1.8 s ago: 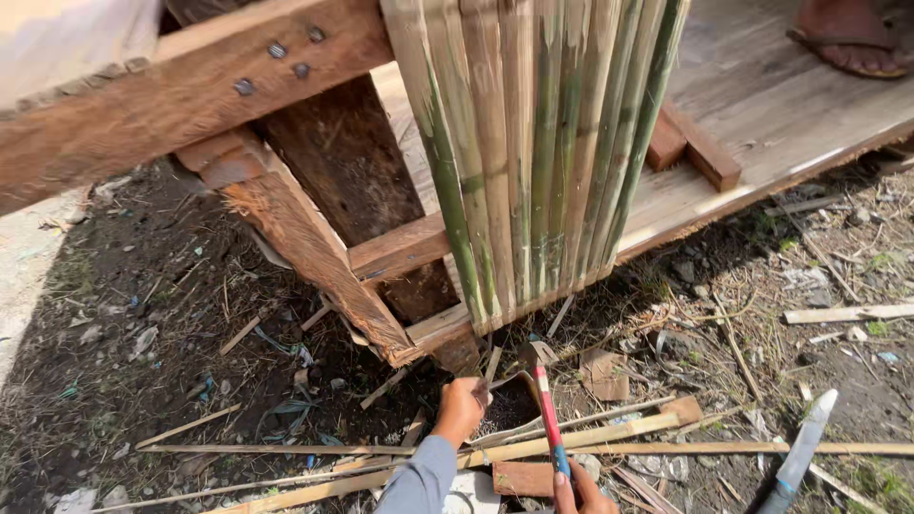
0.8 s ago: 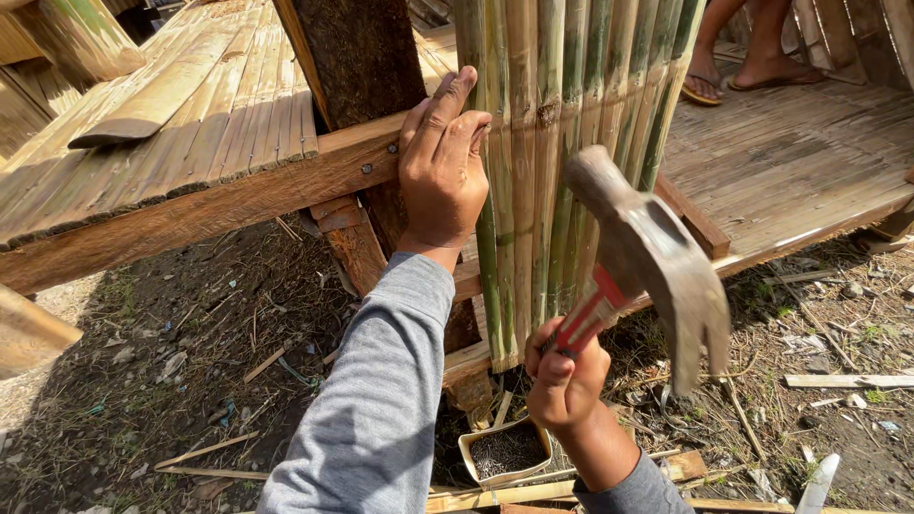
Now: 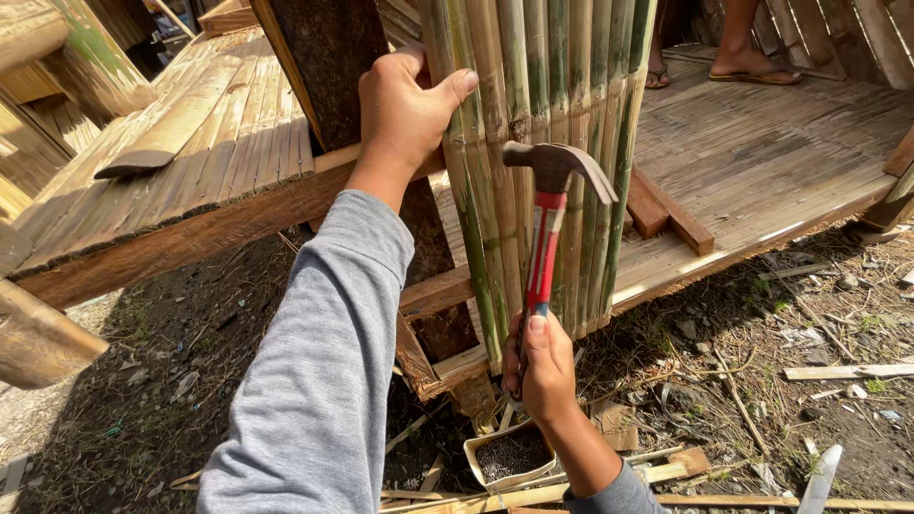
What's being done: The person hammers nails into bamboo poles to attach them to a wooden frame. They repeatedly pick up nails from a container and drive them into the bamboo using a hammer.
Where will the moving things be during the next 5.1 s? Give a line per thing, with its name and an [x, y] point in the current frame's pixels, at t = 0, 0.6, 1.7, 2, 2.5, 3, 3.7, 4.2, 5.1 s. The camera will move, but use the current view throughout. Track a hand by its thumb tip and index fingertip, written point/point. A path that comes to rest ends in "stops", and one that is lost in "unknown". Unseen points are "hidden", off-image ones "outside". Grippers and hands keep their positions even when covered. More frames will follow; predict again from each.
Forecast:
red-handled claw hammer: [547, 228] [540, 250] [679, 442] [615, 358] [504, 255] [583, 424] [566, 463] [593, 374] outside
left hand: [471, 83]/[442, 97] [488, 77]/[482, 73] [489, 84]/[480, 86] [491, 90]/[482, 85] [495, 95]/[489, 95] [520, 382]/[524, 376] [491, 430]/[493, 418] [434, 246]/[445, 227] outside
right hand: [542, 326]/[519, 339] [526, 325]/[500, 343] [557, 395]/[535, 373] [534, 373]/[515, 352] [511, 329]/[505, 327] [575, 477]/[570, 500] [562, 513]/outside [574, 427]/[575, 398] [430, 120]/[430, 121]

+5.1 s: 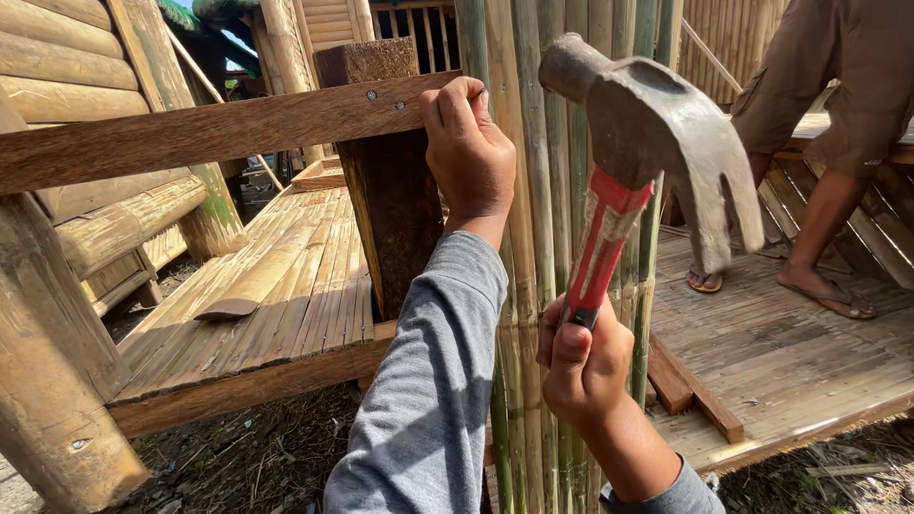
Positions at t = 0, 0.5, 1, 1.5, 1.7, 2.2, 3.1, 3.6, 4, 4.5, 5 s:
red-handled claw hammer: [611, 214] [540, 158] [667, 233] [613, 317] [613, 349] [580, 351] [587, 249] [569, 256] [591, 258] [600, 353] [606, 321]
left hand: [479, 89]/[474, 85] [480, 87]/[475, 83] [500, 100]/[503, 72] outside outside outside outside [615, 17]/[594, 17] [610, 21]/[595, 40] [611, 31]/[594, 49] [616, 32]/[602, 46]
right hand: [573, 321]/[550, 310] [538, 271]/[532, 298] [653, 332]/[617, 350] [573, 411]/[534, 432] [553, 422]/[507, 445] [513, 412]/[465, 429] [522, 323]/[454, 336] [492, 315]/[431, 340] [528, 322]/[458, 347] [490, 341]/[433, 329] [472, 318]/[419, 313]

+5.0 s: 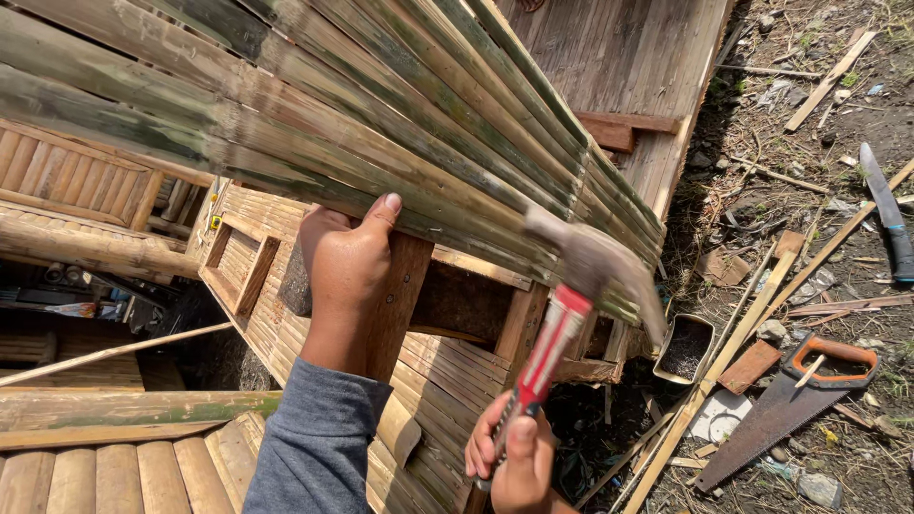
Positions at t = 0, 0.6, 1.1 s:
red-handled claw hammer: [557, 331] [488, 287] [542, 351]
right hand: [522, 422]/[488, 420] [490, 381]/[469, 400] [509, 407]/[487, 400]

